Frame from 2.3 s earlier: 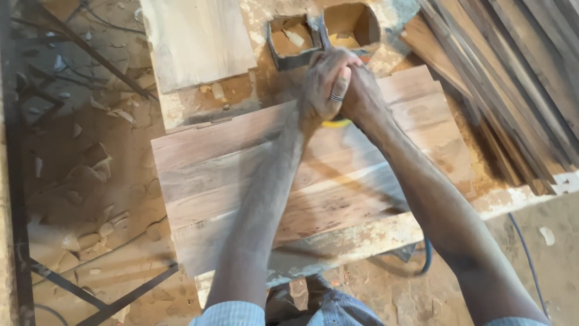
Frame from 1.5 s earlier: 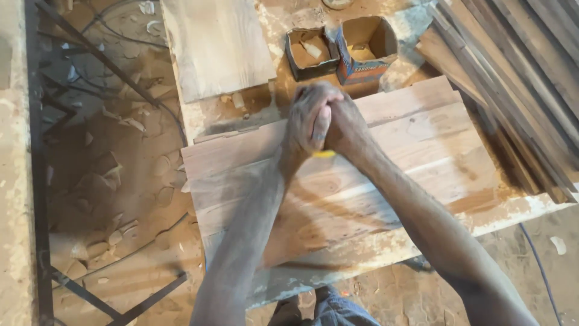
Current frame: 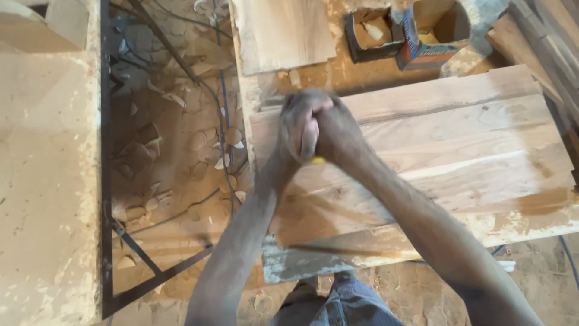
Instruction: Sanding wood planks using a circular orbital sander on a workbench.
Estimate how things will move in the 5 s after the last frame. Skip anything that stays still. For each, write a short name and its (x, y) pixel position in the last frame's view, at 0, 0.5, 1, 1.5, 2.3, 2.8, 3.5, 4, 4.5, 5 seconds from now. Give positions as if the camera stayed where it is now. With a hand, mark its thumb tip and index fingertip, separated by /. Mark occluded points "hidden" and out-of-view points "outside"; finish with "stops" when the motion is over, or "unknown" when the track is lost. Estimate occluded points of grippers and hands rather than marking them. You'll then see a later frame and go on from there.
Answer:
black orbital sander with yellow pad: (313, 139) (292, 122) (272, 184) (270, 125) (332, 137) (577, 152) (399, 166) (303, 177) (475, 178) (554, 140)
large striped wooden panel: (409, 154) (409, 154) (409, 154) (409, 154) (409, 165) (388, 166) (430, 161) (429, 152) (393, 160) (388, 160)
left hand: (318, 116)/(328, 99) (280, 103)/(293, 85) (250, 180)/(265, 152) (243, 101)/(260, 82) (349, 179)/(320, 146) (444, 209)/(424, 170) (354, 236)/(336, 204) (283, 223)/(268, 203) (306, 198)/(265, 183) (304, 200)/(265, 186)
right hand: (307, 136)/(305, 124) (283, 122)/(280, 109) (260, 184)/(254, 176) (261, 111)/(257, 111) (331, 124)/(340, 119) outside (390, 151)/(403, 139) (295, 171)/(290, 148) (464, 189)/(495, 163) (545, 140)/outside

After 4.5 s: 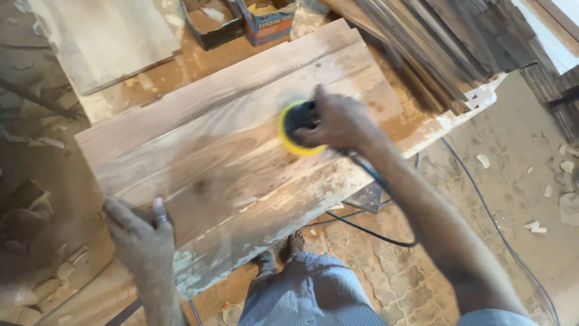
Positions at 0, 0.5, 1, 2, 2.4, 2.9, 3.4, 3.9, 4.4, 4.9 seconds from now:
black orbital sander with yellow pad: (305, 126) (365, 72) (368, 86) (388, 91) (395, 89) (362, 116) (306, 108) (232, 158) (339, 123) (350, 118)
large striped wooden panel: (246, 134) (250, 132) (246, 128) (257, 129) (251, 131) (263, 129) (263, 123) (265, 126) (264, 131) (266, 134)
left hand: (160, 201)/(102, 202) (157, 205)/(103, 206) (148, 206)/(100, 210) (152, 208)/(107, 211) (150, 209)/(111, 215) (158, 201)/(110, 203) (164, 194)/(112, 196) (168, 193)/(110, 194) (168, 198)/(114, 198) (170, 199)/(116, 200)
right hand: (297, 139)/(317, 107) (359, 75)/(378, 51) (363, 89)/(379, 64) (382, 90)/(400, 69) (391, 89)/(409, 66) (357, 116)/(375, 91) (299, 111)/(317, 84) (223, 164)/(233, 131) (332, 123)/(356, 102) (345, 113)/(370, 92)

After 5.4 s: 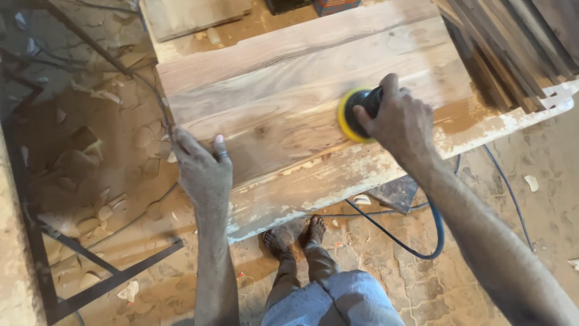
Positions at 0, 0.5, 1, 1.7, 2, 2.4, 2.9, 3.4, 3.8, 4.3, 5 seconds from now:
black orbital sander with yellow pad: (365, 113) (275, 136) (229, 94) (235, 90) (260, 124) (439, 94) (410, 58) (305, 105) (286, 156) (215, 147) (183, 98)
large striped wooden panel: (315, 92) (308, 88) (314, 83) (320, 91) (321, 91) (311, 98) (305, 105) (330, 93) (309, 84) stops
left hand: (219, 138)/(171, 130) (213, 138)/(165, 132) (196, 145)/(172, 129) (194, 152)/(173, 136) (196, 153)/(179, 136) (193, 159)/(178, 145) (196, 161)/(180, 146) (208, 161)/(192, 144) (355, 170)/(348, 141) (216, 125)/(227, 107) (220, 78)/(216, 72)
right hand: (358, 110)/(386, 90) (269, 137)/(288, 109) (221, 94)/(236, 64) (224, 90)/(242, 57) (253, 124)/(271, 94) (427, 90)/(472, 70) (405, 48)/(446, 28) (300, 106)/(326, 77) (281, 159)/(282, 139) (258, 139)/(247, 133) (204, 113)/(208, 102)

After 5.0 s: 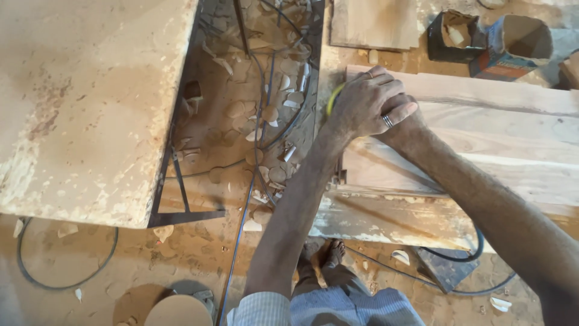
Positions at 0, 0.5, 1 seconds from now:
left hand: (410, 106)/(399, 97) (403, 109)/(393, 107) (392, 101)/(387, 98)

